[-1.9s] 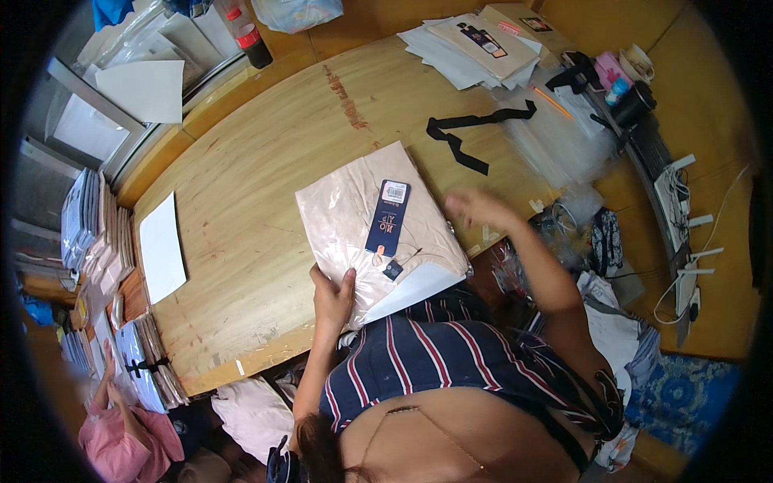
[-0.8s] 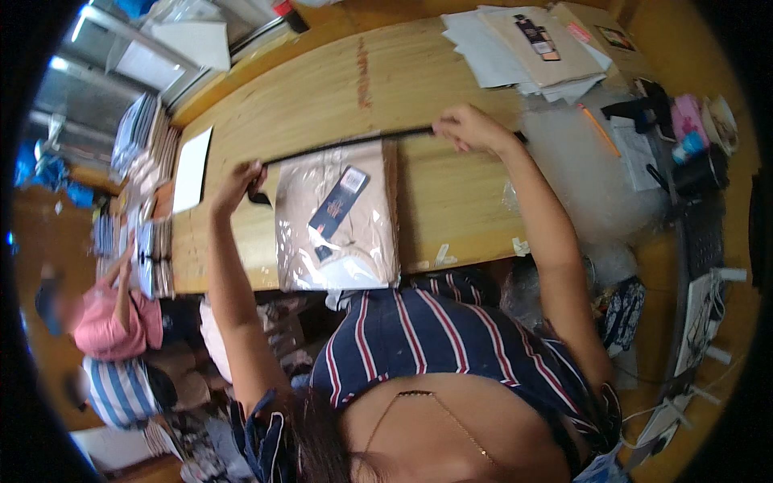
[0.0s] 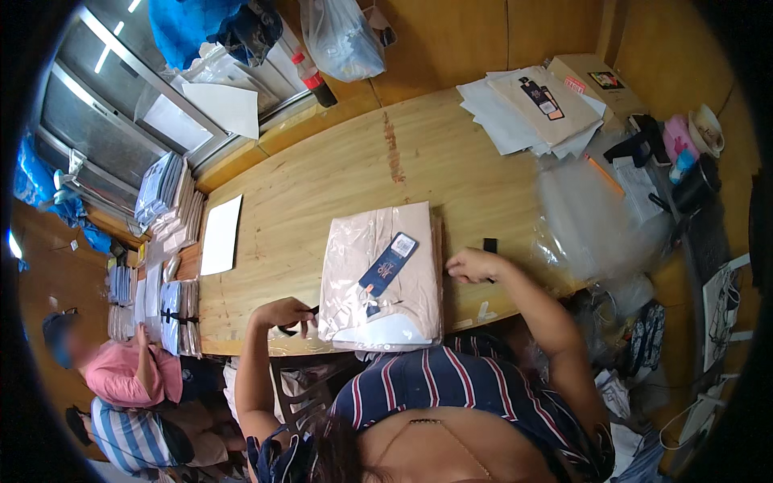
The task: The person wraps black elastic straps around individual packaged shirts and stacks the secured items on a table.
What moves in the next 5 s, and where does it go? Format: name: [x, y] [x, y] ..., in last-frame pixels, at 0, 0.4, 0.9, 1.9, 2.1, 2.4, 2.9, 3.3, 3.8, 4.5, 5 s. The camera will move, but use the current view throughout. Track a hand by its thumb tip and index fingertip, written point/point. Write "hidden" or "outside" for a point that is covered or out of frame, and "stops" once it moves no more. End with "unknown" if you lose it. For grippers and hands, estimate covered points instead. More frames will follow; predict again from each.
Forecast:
thick stack of packaged pink shirts: [382, 278] [382, 278] [384, 285] [380, 301] stops
black elastic strap: [312, 312] [457, 265] [443, 282] [360, 308] [366, 308] [377, 309] [369, 306] [407, 327] [432, 302] [417, 290] [425, 281]
left hand: [313, 309]/[312, 316] [290, 277]/[305, 255] [349, 309]/[334, 267] [440, 305]/[452, 296] [451, 309]/[456, 285] [448, 312]/[455, 295] [439, 298]/[447, 294] [438, 309]/[441, 306] [417, 286]/[422, 276] [406, 281]/[413, 280] [394, 297]/[398, 291]
right hand: [449, 267]/[446, 267] [481, 250]/[487, 261] [429, 287]/[452, 251] [427, 315]/[434, 285] [450, 319]/[450, 310] [468, 305]/[460, 306] [471, 305]/[469, 299] [447, 336]/[443, 330] [466, 291]/[465, 287] [424, 297]/[429, 286] [460, 268]/[463, 265]

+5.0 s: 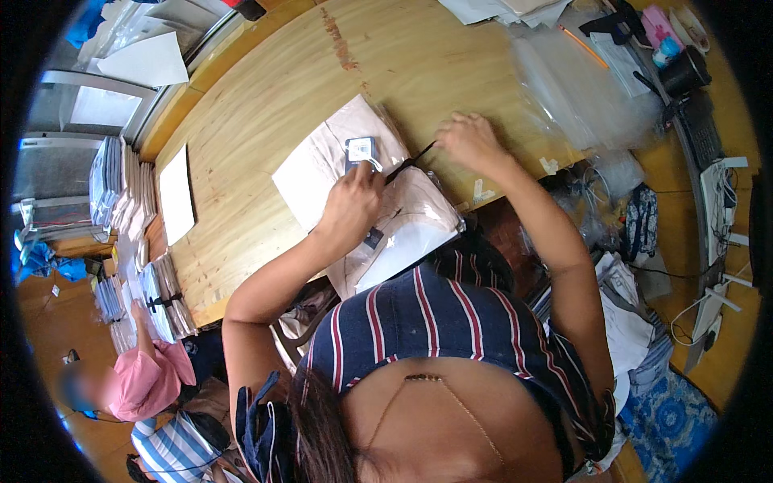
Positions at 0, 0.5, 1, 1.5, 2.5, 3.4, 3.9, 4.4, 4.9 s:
thick stack of packaged pink shirts: [366, 196] [366, 196] [366, 196] [366, 196] [366, 196] [366, 196] [366, 196] [323, 131] [490, 156]
black elastic strap: [405, 165] [394, 179] [389, 189] [397, 176] [400, 176] [417, 185] [414, 175] [370, 165] [496, 178]
left hand: [372, 194]/[375, 185] [350, 230]/[343, 225] [407, 159]/[392, 149] [393, 164]/[390, 163] [405, 172]/[396, 169] [405, 194]/[411, 186] [384, 194]/[387, 182] [277, 196]/[249, 173] [396, 159]/[387, 114]
right hand: [441, 147]/[443, 144] [411, 123]/[418, 136] [396, 181]/[410, 182] [427, 166]/[425, 177] [425, 179]/[432, 177] [428, 172]/[411, 159] [436, 159]/[435, 149] [389, 177]/[400, 125] [526, 222]/[555, 187]

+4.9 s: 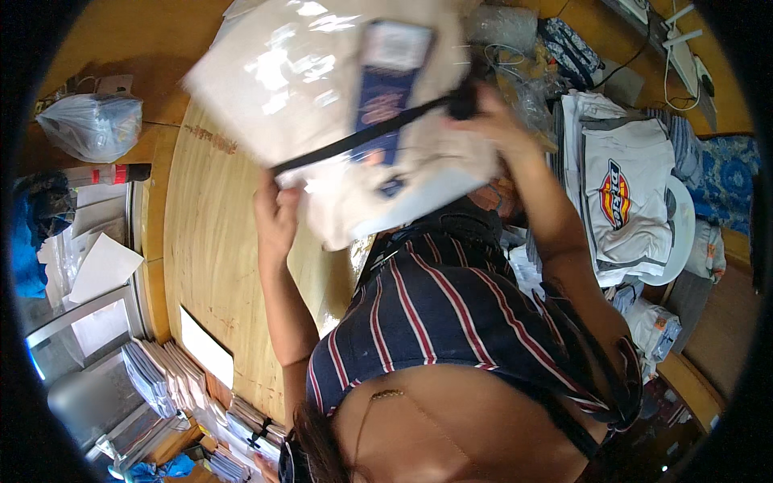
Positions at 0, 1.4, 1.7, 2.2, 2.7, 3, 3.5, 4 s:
thin pack of packaged pink shirts: outside outside outside [315, 157] [324, 201] stops
black elastic strap: outside outside outside outside [278, 126] [270, 146] [286, 99] [337, 96]
left hand: [298, 184]/[269, 159] [271, 110]/[316, 69] [277, 170]/[281, 165] [328, 228]/[295, 223] [303, 140]/[289, 143] [243, 238]/[267, 244] [264, 213]/[273, 214] [256, 257]/[263, 237]
right hand: [447, 135]/[448, 86] outside outside outside [280, 120]/[267, 118] [322, 58]/[323, 67] [291, 94]/[295, 100] [373, 76]/[388, 78]

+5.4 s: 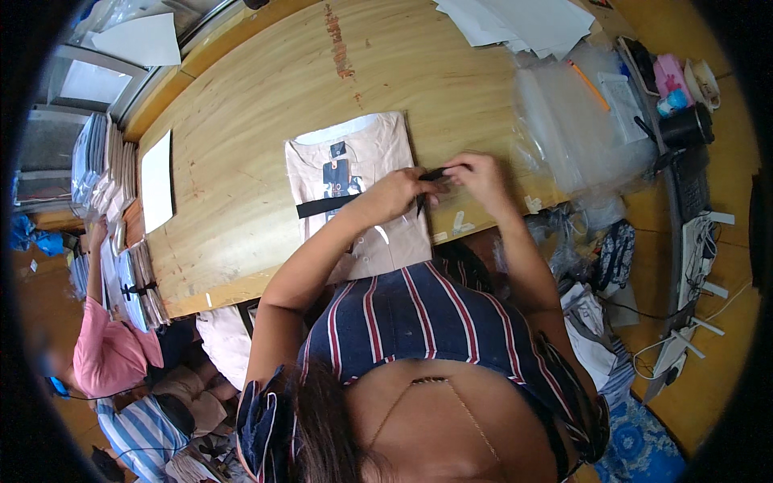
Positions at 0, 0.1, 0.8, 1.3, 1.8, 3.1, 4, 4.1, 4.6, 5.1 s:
thin pack of packaged pink shirts: [356, 191] [356, 191] [356, 191] [356, 191] [356, 191] [423, 165] [532, 290] [553, 296] [451, 217] hidden
black elastic strap: [332, 204] [326, 203] [412, 205] [452, 194] [441, 195] [474, 172] [521, 302] [551, 300] hidden hidden
left hand: [416, 199]/[442, 188] [418, 193]/[447, 181] [393, 197]/[397, 188] [419, 178]/[414, 186] [423, 187]/[425, 182] [385, 164]/[377, 144] [467, 266]/[484, 234] [434, 256]/[449, 224] [334, 323]/[324, 299] [360, 378]/[339, 357]
right hand: [451, 171]/[447, 168] [459, 181]/[457, 178] [410, 189]/[397, 179] [442, 169]/[444, 164] [434, 181]/[433, 170] [486, 156]/[497, 150] [551, 322]/[569, 305] [570, 308]/[584, 296] [489, 199]/[490, 199] [482, 179]/[482, 186]

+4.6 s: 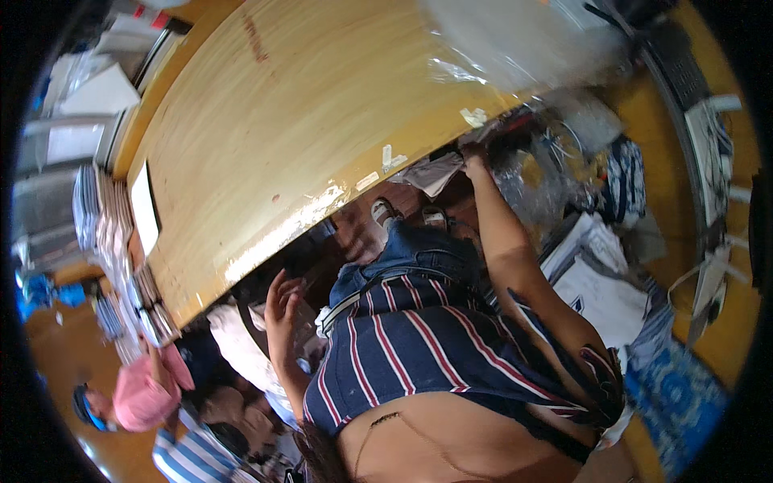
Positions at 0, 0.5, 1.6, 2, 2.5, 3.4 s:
loose light blue shirt: hidden [307, 409] [303, 412] [277, 430] [288, 385] [265, 399]
left hand: [297, 296]/[286, 274] [340, 355]/[316, 334] [314, 426]/[314, 431] [280, 424]/[276, 424] [286, 389]/[282, 394] [245, 436]/[244, 432]
right hand: [465, 143]/[467, 144] [455, 126]/[456, 134] [380, 231]/[372, 228] [276, 307]/[271, 309] [289, 346]/[280, 358] [247, 340]/[232, 346]

